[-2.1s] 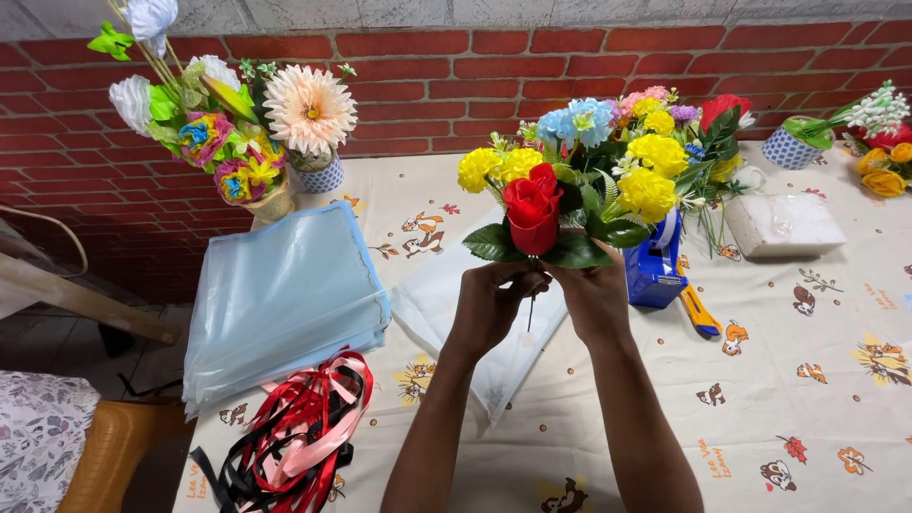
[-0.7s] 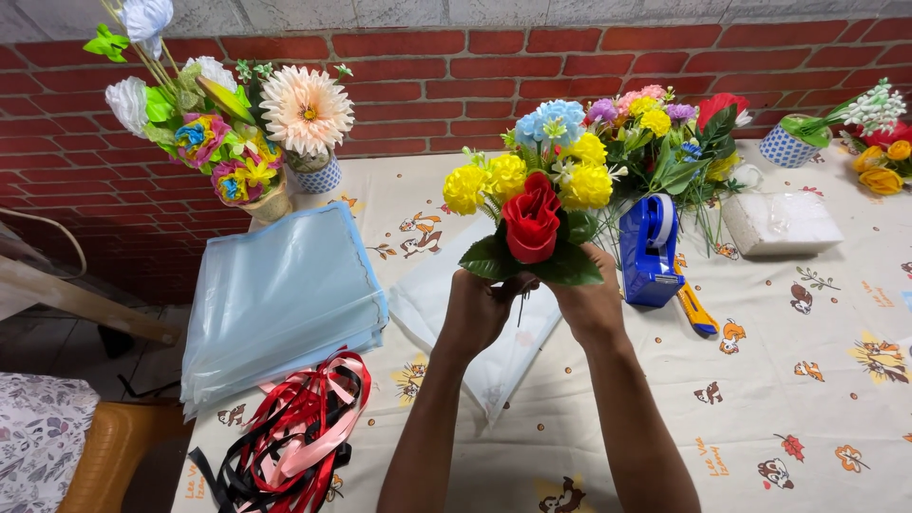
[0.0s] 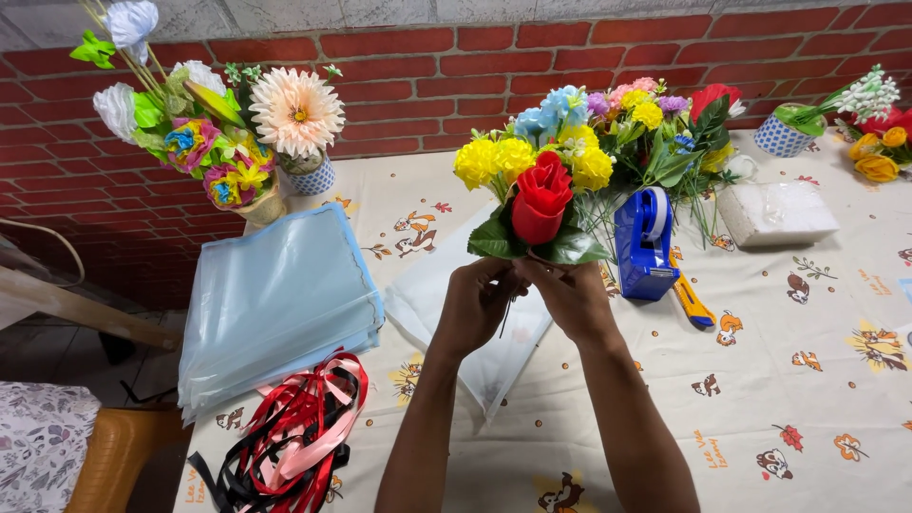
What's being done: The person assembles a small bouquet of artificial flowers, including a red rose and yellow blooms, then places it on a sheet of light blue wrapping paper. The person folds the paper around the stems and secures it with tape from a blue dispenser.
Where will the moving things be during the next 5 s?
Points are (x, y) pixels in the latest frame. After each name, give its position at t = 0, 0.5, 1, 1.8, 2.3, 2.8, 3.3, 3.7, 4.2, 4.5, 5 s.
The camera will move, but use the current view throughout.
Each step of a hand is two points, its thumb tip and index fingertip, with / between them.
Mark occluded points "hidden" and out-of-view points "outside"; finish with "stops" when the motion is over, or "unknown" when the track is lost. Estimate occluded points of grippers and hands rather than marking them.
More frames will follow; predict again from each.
small bouquet with red rose, yellow and blue flowers: (537, 190) (553, 174) (565, 169) (559, 167) (535, 162) (536, 163) (536, 164) (545, 167) (579, 179) stops
left hand: (519, 271)/(531, 275) (533, 274)/(546, 280) (533, 277)/(551, 285) (534, 270)/(550, 283) (518, 263)/(534, 275) (519, 263)/(537, 276) stops
right hand: (517, 258)/(516, 277) (527, 242)/(522, 233) (535, 241)/(530, 230) (531, 239)/(528, 227) (686, 249)/(689, 236) (658, 266)/(659, 266) (655, 286)/(655, 290) (660, 280)/(671, 293) (547, 271)/(545, 244) (541, 266)/(550, 242) (534, 265)/(551, 244)

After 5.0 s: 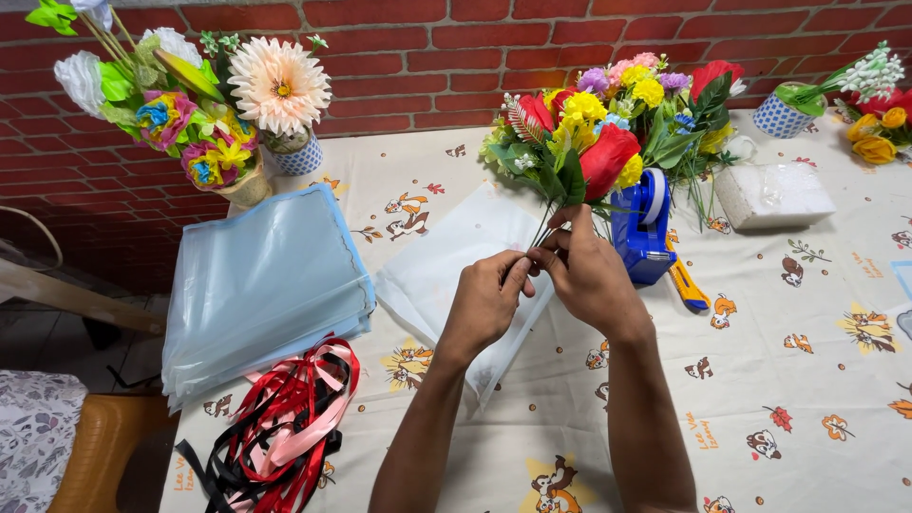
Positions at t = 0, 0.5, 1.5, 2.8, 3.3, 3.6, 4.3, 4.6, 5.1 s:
small bouquet with red rose, yellow and blue flowers: (584, 164) (581, 165) (575, 178) (573, 151) (577, 153) (570, 144) (594, 139) (651, 157) (554, 133)
left hand: (524, 258)/(538, 267) (521, 260)/(535, 267) (502, 263)/(517, 274) (496, 245)/(513, 262) (505, 244)/(519, 262) (501, 246)/(518, 266) (525, 253)/(528, 282) (560, 274)/(556, 302) (507, 242)/(523, 267)
right hand: (534, 250)/(551, 228) (528, 252)/(561, 246) (522, 259)/(505, 250) (515, 239)/(515, 235) (524, 241)/(518, 237) (523, 240)/(518, 234) (531, 251)/(520, 247) (526, 275)/(527, 241) (525, 240)/(525, 236)

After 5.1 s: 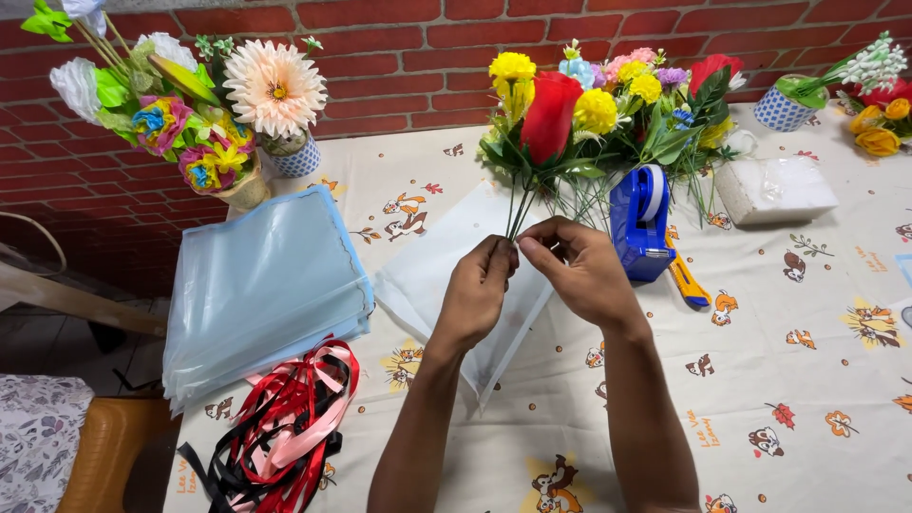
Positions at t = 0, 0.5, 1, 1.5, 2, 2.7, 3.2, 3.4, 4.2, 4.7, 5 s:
small bouquet with red rose, yellow and blue flowers: (546, 133) (549, 143) (553, 147) (554, 146) (545, 142) (584, 187) (560, 135) (577, 134) (571, 127) (583, 131) (548, 127)
left hand: (501, 242)/(517, 268) (494, 241)/(510, 266) (491, 241)/(507, 265) (490, 241)/(507, 266) (484, 243)/(501, 270) (504, 258)/(505, 284) (487, 237)/(500, 266) (503, 237)/(521, 264) (499, 242)/(517, 269) (523, 253)/(522, 282) (524, 276)/(513, 285)
right hand: (519, 241)/(519, 236) (511, 240)/(512, 232) (506, 238)/(515, 230) (506, 237)/(514, 236) (525, 227)/(540, 218) (527, 253)/(515, 261) (528, 223)/(524, 231) (513, 235)/(511, 235) (520, 236)/(521, 231) (530, 256)/(525, 253) (523, 253)/(527, 261)

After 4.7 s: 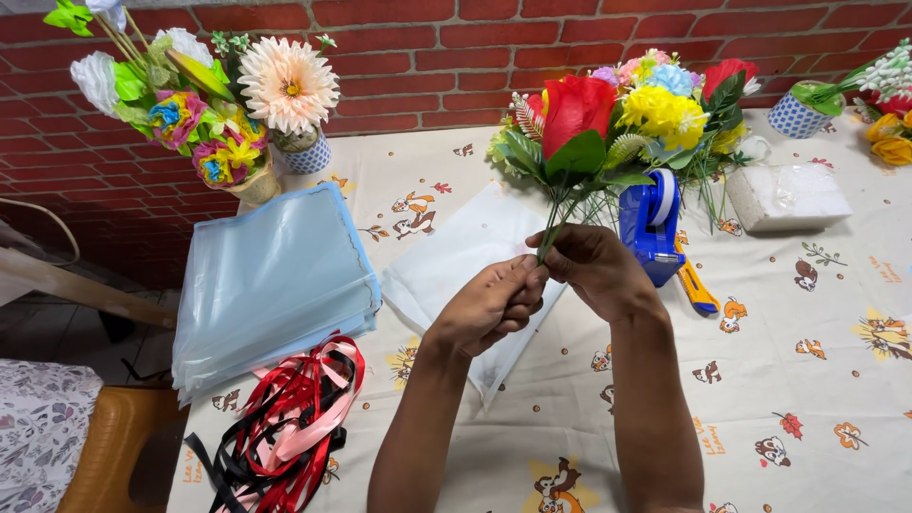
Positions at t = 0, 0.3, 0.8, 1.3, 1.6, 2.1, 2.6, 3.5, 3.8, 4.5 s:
small bouquet with red rose, yellow and blue flowers: (598, 134) (563, 129) (573, 134) (564, 133) (552, 125) (561, 127) (561, 128) (524, 122) (541, 125) (475, 159)
left hand: (534, 255)/(533, 284) (534, 277)/(523, 287) (538, 259)/(552, 272) (537, 255)/(554, 276) (530, 251)/(544, 268) (530, 250)/(548, 268) (540, 252)/(554, 273) (530, 252)/(549, 261) (541, 260)/(557, 271) (496, 233)/(500, 221)
right hand: (541, 258)/(536, 254) (534, 255)/(539, 263) (535, 245)/(539, 253) (536, 246)/(537, 250) (540, 234)/(536, 234) (533, 243)/(537, 240) (534, 240)/(529, 247) (547, 237)/(532, 233) (531, 240)/(536, 250) (505, 255)/(505, 255)

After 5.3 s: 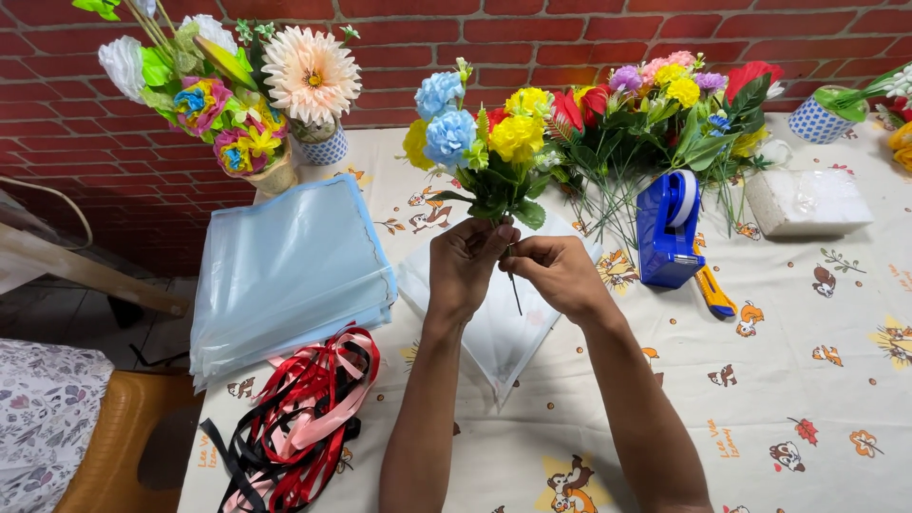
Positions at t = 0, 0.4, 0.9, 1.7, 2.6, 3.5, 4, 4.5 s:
small bouquet with red rose, yellow and blue flowers: (484, 154) (486, 154) (487, 150) (487, 151) (470, 150) (491, 164) (497, 189) (507, 212)
left hand: (511, 227)/(511, 228) (509, 227)/(509, 224) (510, 225)/(508, 222) (509, 225)/(509, 224) (502, 221)/(502, 210) (513, 229)/(505, 227) (514, 243)/(512, 244) (513, 259)/(497, 254)
right hand: (504, 260)/(501, 257) (508, 258)/(505, 261) (507, 258)/(502, 261) (506, 255)/(501, 259) (502, 263)/(500, 253) (499, 267)/(500, 259) (498, 277)/(501, 275) (500, 284)/(505, 280)

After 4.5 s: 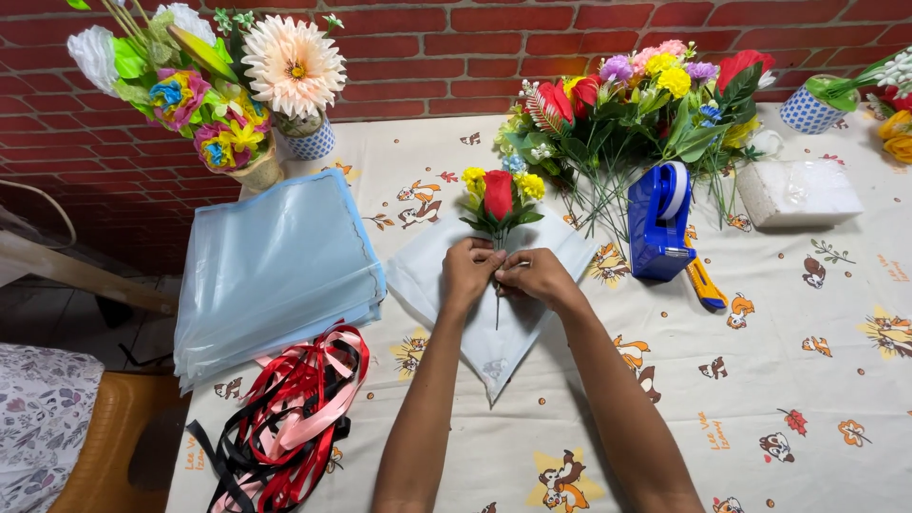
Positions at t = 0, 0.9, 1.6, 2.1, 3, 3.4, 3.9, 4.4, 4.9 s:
folded pale translucent wrapping sheet: (492, 281) (510, 279) (505, 274) stops
left hand: (505, 251)/(490, 247) (514, 253)/(494, 244) (506, 255)/(488, 246) (508, 261)/(504, 254) (511, 272)/(507, 244) stops
right hand: (492, 276)/(497, 272) (550, 275)/(546, 265) (557, 279)/(549, 269) (568, 288)/(557, 281) (589, 295)/(578, 287) (601, 293)/(591, 287) (512, 284)/(505, 262) (514, 277)/(510, 270) (504, 285)/(506, 266)

